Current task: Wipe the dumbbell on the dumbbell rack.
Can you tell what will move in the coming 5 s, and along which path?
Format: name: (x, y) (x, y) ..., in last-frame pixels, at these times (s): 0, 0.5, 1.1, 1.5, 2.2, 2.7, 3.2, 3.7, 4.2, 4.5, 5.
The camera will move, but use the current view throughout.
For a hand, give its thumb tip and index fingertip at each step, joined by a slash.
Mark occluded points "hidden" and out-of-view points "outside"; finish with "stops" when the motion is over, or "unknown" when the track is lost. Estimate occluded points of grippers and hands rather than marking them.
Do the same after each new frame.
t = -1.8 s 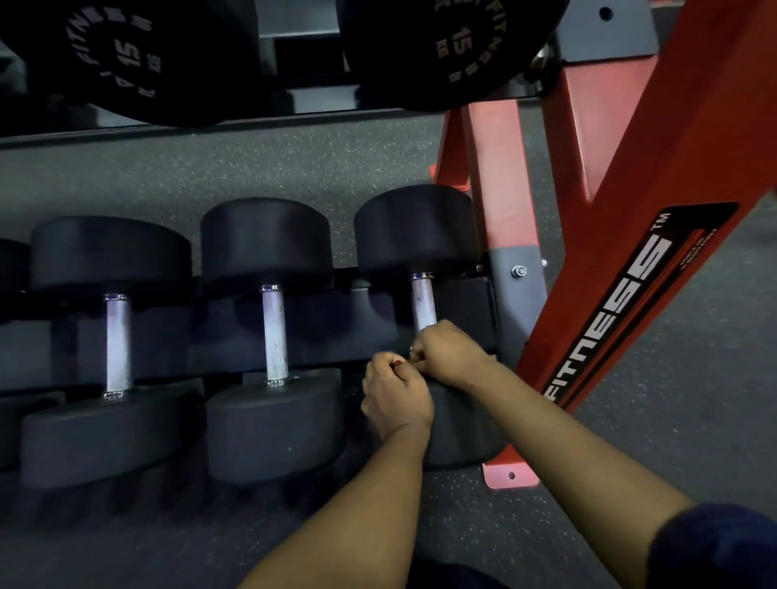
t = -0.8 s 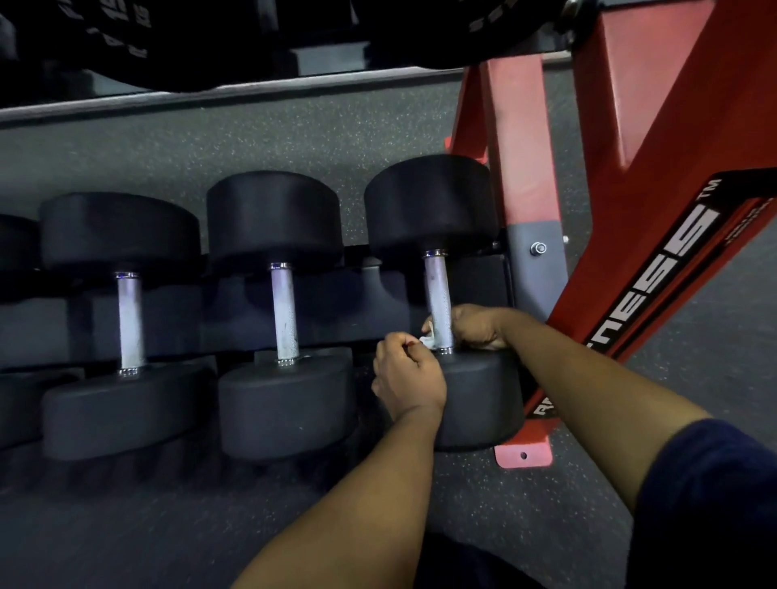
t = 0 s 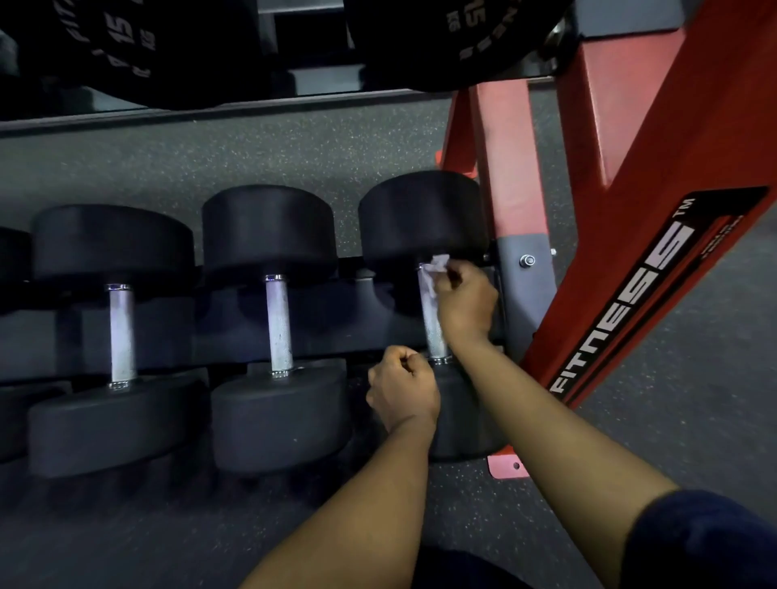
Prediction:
crumpled white wet wipe: (437, 265) (444, 263) (411, 275) (404, 275) (435, 274) (425, 340) (440, 311) (415, 316) (416, 329) (414, 331) (345, 326)
left hand: (409, 356)/(417, 357) (407, 358)/(416, 357) (409, 358)/(422, 358) (408, 357)/(419, 358) (410, 358)/(421, 359) (408, 355)/(422, 356) (405, 357)/(414, 350) (407, 356)/(403, 334) (414, 340)/(414, 339) (419, 347)/(421, 341) (333, 328)/(338, 326)
right hand: (437, 270)/(440, 267) (451, 259)/(457, 266) (426, 279)/(407, 275) (417, 280)/(418, 277) (442, 280)/(445, 271) (437, 353)/(422, 353) (441, 329)/(451, 345) (430, 317)/(430, 310) (427, 334)/(413, 306) (414, 336)/(403, 309) (341, 335)/(343, 327)

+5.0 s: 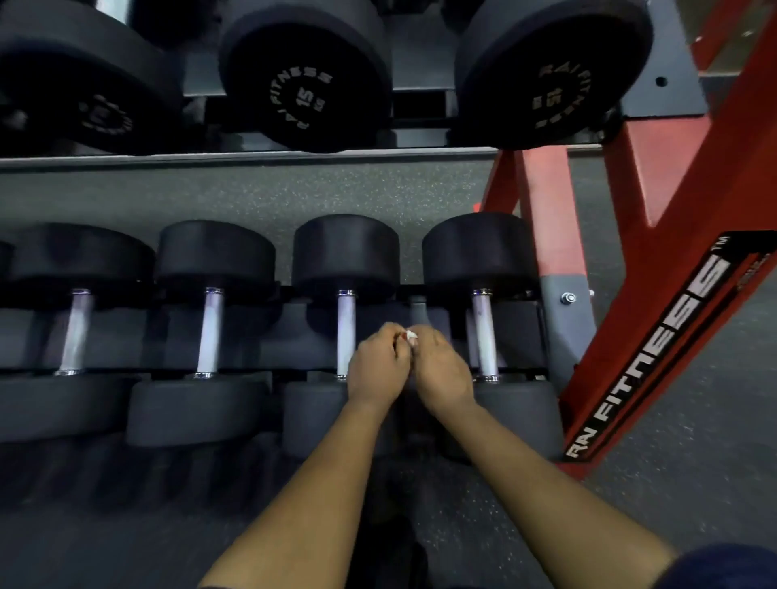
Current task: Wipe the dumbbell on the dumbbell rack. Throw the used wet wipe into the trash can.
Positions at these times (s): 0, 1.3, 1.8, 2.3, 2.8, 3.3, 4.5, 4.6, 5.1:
crumpled white wet wipe: (412, 336) hidden hidden hidden (342, 372) (244, 280) hidden hidden hidden
left hand: (402, 336)/(405, 336) (330, 355)/(329, 362) (328, 353)/(327, 359) (326, 355)/(326, 362) (330, 353)/(339, 352) (222, 277)/(241, 269) unknown
right hand: (408, 343)/(407, 338) (338, 357)/(337, 361) (341, 355)/(337, 358) (338, 356)/(333, 355) (343, 344)/(351, 340) (237, 250)/(244, 257) unknown

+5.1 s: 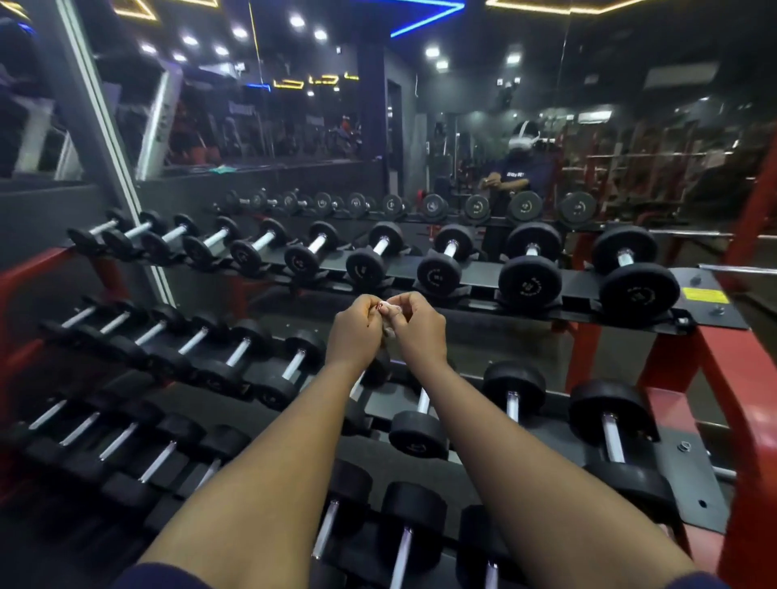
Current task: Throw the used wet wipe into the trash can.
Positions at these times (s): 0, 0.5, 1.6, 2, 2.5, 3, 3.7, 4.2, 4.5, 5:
crumpled white wet wipe: (387, 317) (336, 269) (71, 253) outside outside outside hidden hidden hidden outside
left hand: (374, 311)/(389, 312) (320, 262)/(332, 260) (51, 248)/(67, 247) outside outside outside unknown
right hand: (389, 304)/(390, 307) (337, 255)/(336, 257) (70, 242)/(73, 245) outside outside outside unknown

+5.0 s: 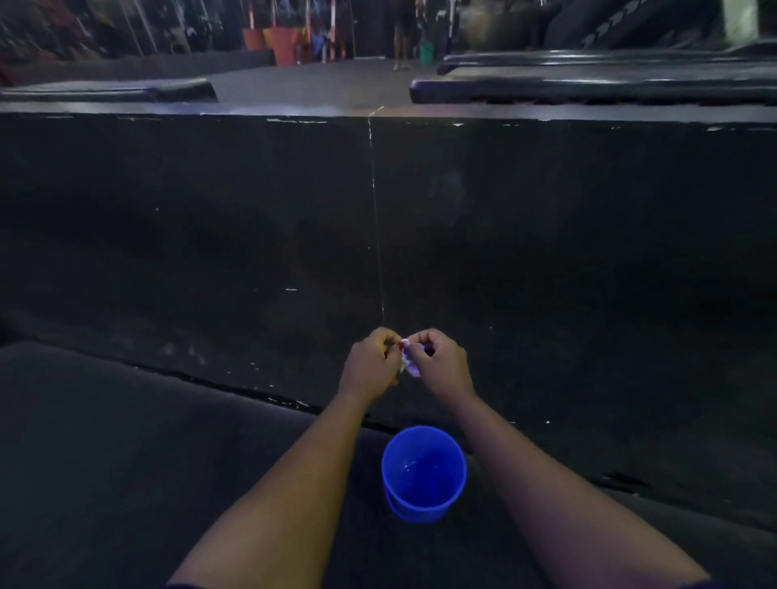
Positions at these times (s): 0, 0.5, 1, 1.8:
crumpled white wet wipe: (410, 358) (414, 351) (418, 377) (411, 407)
left hand: (398, 345)/(401, 346) (404, 341)/(410, 345) (409, 370)/(415, 372) (401, 390)/(413, 384)
right hand: (409, 343)/(409, 345) (415, 340)/(414, 340) (419, 362)/(425, 369) (432, 393)/(434, 388)

